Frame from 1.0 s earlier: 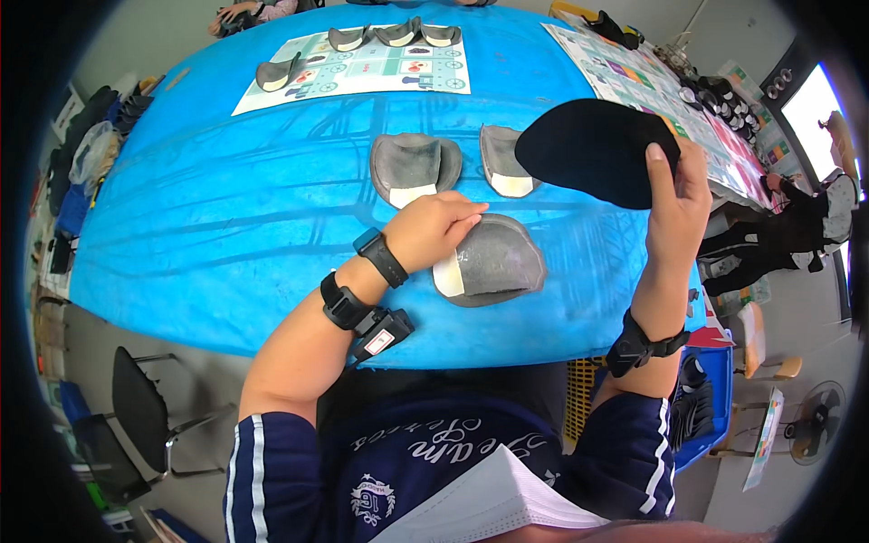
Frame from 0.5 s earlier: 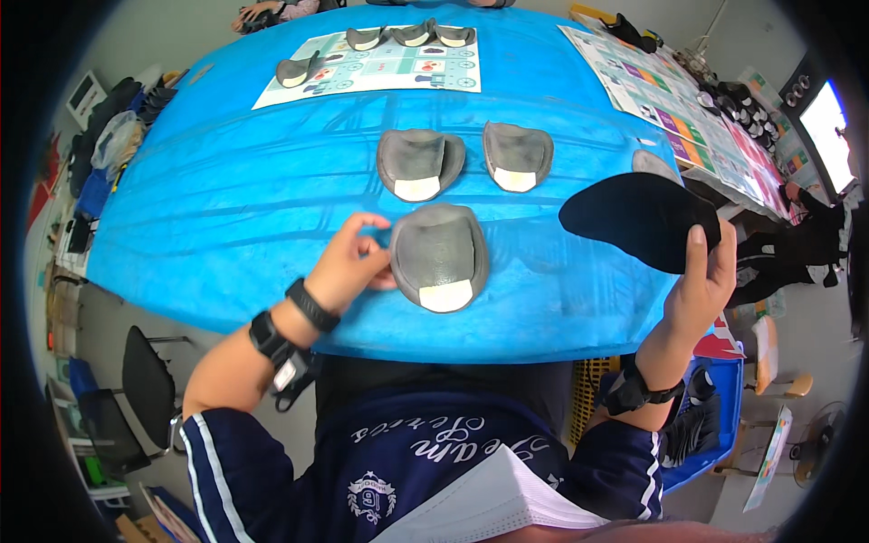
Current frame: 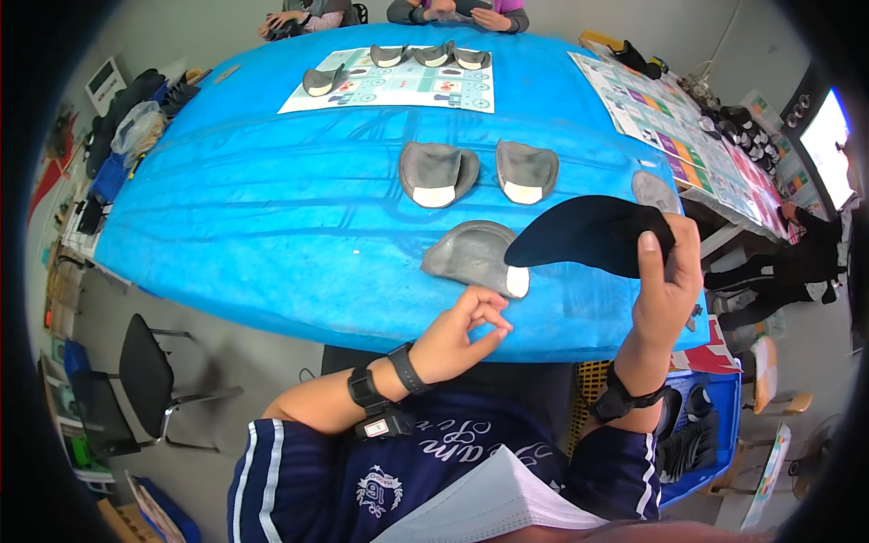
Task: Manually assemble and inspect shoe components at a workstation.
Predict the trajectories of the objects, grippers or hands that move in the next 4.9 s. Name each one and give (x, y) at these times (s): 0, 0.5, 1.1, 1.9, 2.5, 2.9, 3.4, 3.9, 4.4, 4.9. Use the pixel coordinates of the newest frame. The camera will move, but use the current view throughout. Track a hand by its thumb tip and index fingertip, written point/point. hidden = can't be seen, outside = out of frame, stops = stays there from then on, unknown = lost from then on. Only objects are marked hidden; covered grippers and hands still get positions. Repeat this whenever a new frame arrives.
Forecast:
black and grey fabric shoe piece: (591, 235) (507, 151) (482, 254) (406, 211) (469, 272) (457, 268) (467, 242) (447, 241) (457, 252) (475, 260)
grey heel piece with white patch: (475, 259) (513, 253) stops
left hand: (494, 327)/(493, 298) (400, 160)/(401, 110) (404, 280)/(429, 282) (467, 277)/(496, 262) (425, 238)/(445, 233) (421, 237)/(442, 233) (425, 211)/(438, 200) (413, 210)/(423, 203) (432, 222)/(437, 212) (476, 232)/(466, 221)
right hand: (637, 234)/(644, 226) (563, 123)/(563, 112) (473, 226)/(467, 204) (400, 166)/(465, 237) (526, 277)/(522, 259) (489, 307)/(492, 298) (494, 306)/(488, 296) (506, 309)/(500, 302) (505, 305)/(509, 301) (489, 310)/(505, 314)

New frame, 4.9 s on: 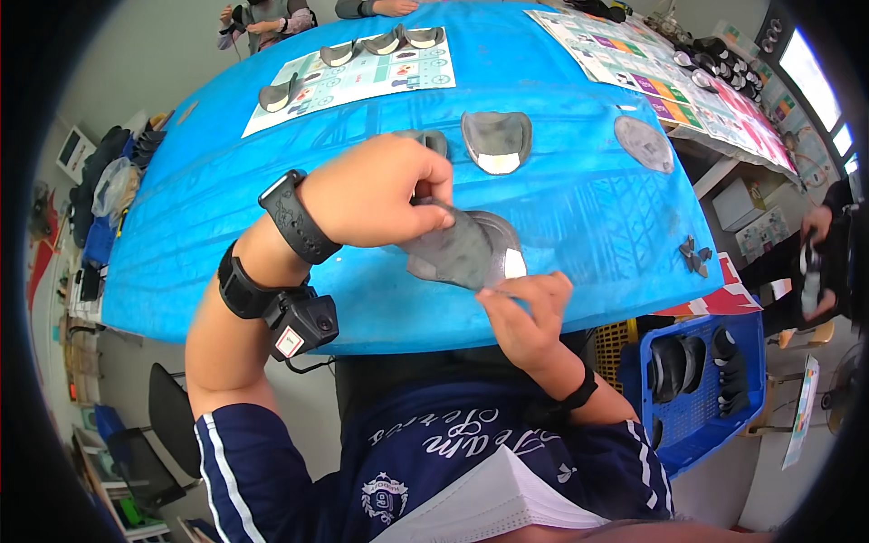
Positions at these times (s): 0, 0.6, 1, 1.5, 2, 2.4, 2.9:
black and grey fabric shoe piece: (451, 248) (510, 281) (523, 314) (561, 315) (536, 207) (459, 5) (438, 121)
grey heel piece with white patch: (500, 247) (528, 308) (543, 345) (561, 346) (549, 306) (587, 260) (448, 256)
left hand: (443, 220)/(430, 211) (514, 255)/(493, 252) (552, 286)/(532, 279) (584, 284)/(566, 272) (538, 169)/(528, 161) outside (379, 118)/(387, 121)
right hand: (480, 295)/(496, 297) (505, 310)/(525, 319) (556, 312)/(566, 322) (560, 318)/(571, 331) (573, 327)/(578, 338) (593, 292)/(590, 301) (458, 278)/(461, 277)

